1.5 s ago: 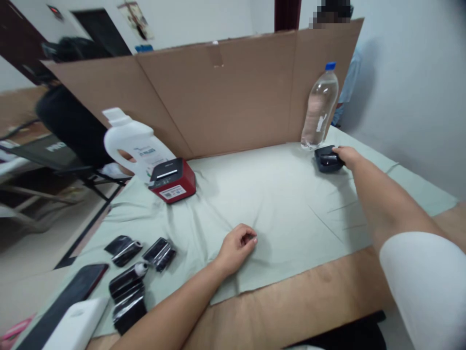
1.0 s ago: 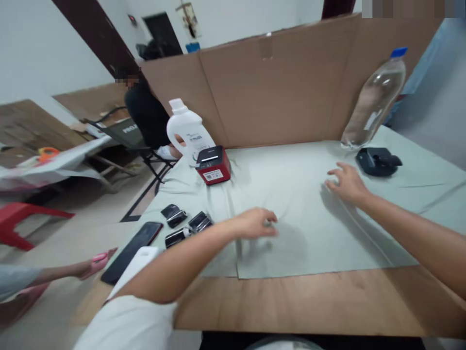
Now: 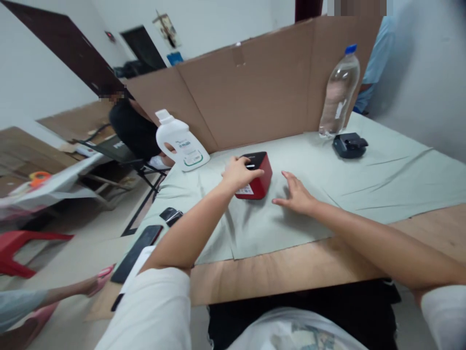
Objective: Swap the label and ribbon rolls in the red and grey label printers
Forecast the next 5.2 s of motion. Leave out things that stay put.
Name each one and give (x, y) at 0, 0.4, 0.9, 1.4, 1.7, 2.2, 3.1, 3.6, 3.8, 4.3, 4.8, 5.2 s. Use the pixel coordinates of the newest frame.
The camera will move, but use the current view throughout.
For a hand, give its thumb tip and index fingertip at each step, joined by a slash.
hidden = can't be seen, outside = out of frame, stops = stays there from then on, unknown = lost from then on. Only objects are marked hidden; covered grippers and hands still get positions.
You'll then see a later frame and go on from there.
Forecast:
red label printer: (253, 176) (270, 188) (268, 191) stops
white label roll with black tail: hidden hidden hidden (268, 182) (268, 182) (263, 177) (187, 254) stops
black ribbon roll: (177, 236) (177, 236) (177, 236) (177, 236) (177, 236) (177, 236) (178, 237) (171, 221) (162, 207) (263, 182) (270, 185) (270, 186)
left hand: (262, 171)/(250, 162) (280, 190)/(271, 180) (250, 196)/(249, 177) (251, 195)/(251, 178) (258, 183)/(255, 173) (254, 175)/(256, 175) (182, 237)/(185, 232) (167, 230)/(173, 218) (166, 216)/(171, 202) (260, 190)/(270, 181) (268, 190)/(274, 183) (266, 190)/(273, 189)
right hand: (273, 202)/(280, 173) (270, 211)/(287, 173) (270, 213)/(272, 183) (271, 214)/(277, 180) (273, 218)/(279, 180) (281, 208)/(285, 176) (277, 209)/(278, 181) (278, 207)/(278, 182) (277, 207)/(277, 182) (276, 213)/(273, 194) (277, 210)/(270, 203) (277, 210)/(268, 200)

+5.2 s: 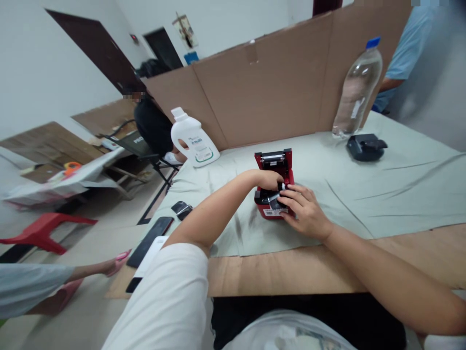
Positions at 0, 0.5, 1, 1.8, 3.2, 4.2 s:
red label printer: (275, 193) (274, 194) (274, 193) (273, 192) (272, 191) (208, 163)
left hand: (274, 190)/(281, 189) (276, 190)/(280, 185) (282, 183)/(283, 181) (263, 195)/(266, 185) (252, 185)/(262, 187) (195, 158)/(193, 157)
right hand: (283, 211)/(275, 201) (284, 210)/(277, 200) (285, 209)/(278, 198) (283, 209)/(279, 199) (278, 220)/(290, 180) (277, 225)/(275, 203)

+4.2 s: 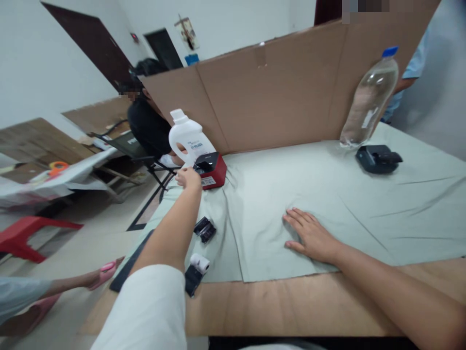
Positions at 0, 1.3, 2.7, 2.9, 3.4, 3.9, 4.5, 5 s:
grey label printer: (377, 159) (369, 157) (295, 227) (295, 227) (299, 235) (297, 236) stops
left hand: (195, 165)/(193, 163) (277, 219)/(278, 218) (280, 224)/(277, 201) (280, 223)/(277, 200) (282, 227)/(281, 204) (280, 228)/(279, 208) (273, 220)/(276, 218) (293, 230)/(288, 221)
right hand: (286, 243)/(283, 217) (357, 162)/(373, 153) (298, 238)/(302, 200) (304, 230)/(301, 201) (308, 215)/(306, 211) (308, 210)/(307, 218) (305, 215)/(302, 215) (305, 216)/(302, 215)

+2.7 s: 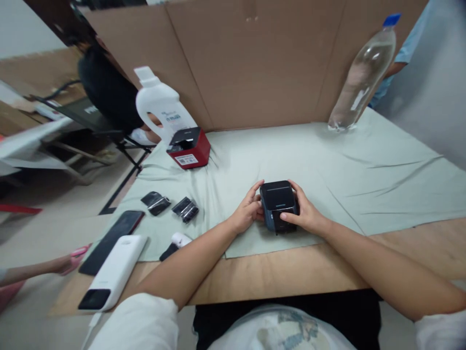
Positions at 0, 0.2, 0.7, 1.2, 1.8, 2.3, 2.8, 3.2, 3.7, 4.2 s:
grey label printer: (279, 205) (279, 204) (282, 212) (281, 213) stops
black ribbon roll: hidden hidden (282, 207) (282, 207) (282, 207) (281, 203) (272, 204) (165, 224) (162, 228) (162, 228)
black ribbon roll: (156, 203) (156, 203) (156, 203) (156, 203) (156, 203) (156, 203) (156, 203) (158, 203) (162, 202) (154, 191)
left hand: (264, 203)/(262, 181) (265, 201)/(262, 181) (266, 206)/(266, 184) (264, 207)/(264, 188) (257, 199)/(261, 198) (277, 208)/(272, 200) (266, 206)/(265, 201) (165, 224)/(164, 219) (160, 212)/(163, 205) (157, 203)/(160, 192)
right hand: (280, 215)/(287, 180) (287, 207)/(286, 181) (292, 194)/(290, 190) (292, 190)/(290, 197) (289, 195)/(286, 195) stops

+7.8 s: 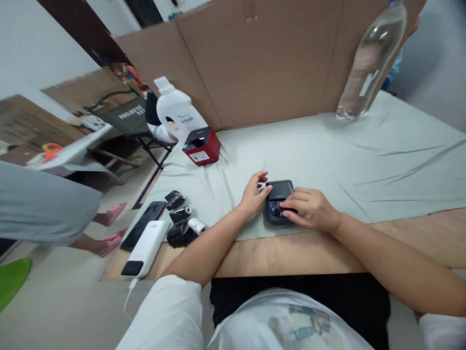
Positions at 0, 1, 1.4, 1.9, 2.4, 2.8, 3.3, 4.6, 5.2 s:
grey label printer: (280, 202) (283, 201) (276, 191) (361, 127) (367, 130) stops
red label printer: (202, 147) (202, 147) (202, 147) (202, 147) (202, 147) (202, 147) (204, 145) (273, 179) (280, 182)
left hand: (271, 184)/(267, 173) (279, 192)/(273, 177) (272, 182)/(262, 181) (273, 187)/(269, 190) (283, 208)/(285, 200) (218, 134)/(218, 134) (213, 146)/(197, 142) (245, 163)/(255, 165) (261, 183)/(260, 166)
right hand: (284, 212)/(279, 209) (287, 190)/(289, 174) (275, 214)/(282, 178) (348, 138)/(378, 117) (300, 164)/(306, 152) (285, 181)/(285, 171) (285, 181)/(285, 171) (278, 210)/(298, 167) (282, 210)/(298, 169)

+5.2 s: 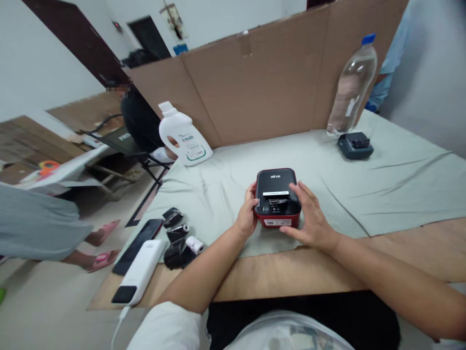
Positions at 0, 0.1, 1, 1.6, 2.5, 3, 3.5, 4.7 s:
black ribbon roll: hidden hidden (277, 195) (276, 192) (188, 207) stops
black ribbon roll: (178, 232) (178, 232) (178, 232) (178, 232) (178, 232) (174, 228) (189, 220) (276, 194)
left hand: (259, 199)/(258, 182) (258, 200)/(258, 182) (258, 199)/(255, 183) (276, 196)/(276, 192) (189, 212)/(193, 203) (176, 225)/(179, 218) (190, 235)/(200, 211) (273, 165)/(275, 163)
right hand: (281, 226)/(293, 186) (280, 231)/(278, 202) (283, 226)/(274, 212) (303, 206)/(298, 190) (301, 206)/(293, 191) (301, 206)/(293, 192) (299, 207)/(292, 193) (288, 222)/(280, 211)

